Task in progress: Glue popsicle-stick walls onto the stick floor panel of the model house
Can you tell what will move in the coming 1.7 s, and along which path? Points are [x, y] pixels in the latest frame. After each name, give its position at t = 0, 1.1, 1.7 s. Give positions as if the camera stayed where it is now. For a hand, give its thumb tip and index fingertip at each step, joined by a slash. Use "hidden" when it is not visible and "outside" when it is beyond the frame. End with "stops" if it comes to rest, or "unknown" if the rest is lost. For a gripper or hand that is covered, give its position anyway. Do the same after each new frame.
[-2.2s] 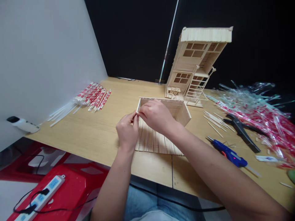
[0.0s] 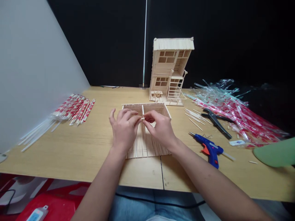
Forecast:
thin wooden stick: [140, 118] [140, 119] [131, 120]
left hand: [141, 119]/[143, 119] [142, 119]/[143, 119] [118, 123]/[115, 118]

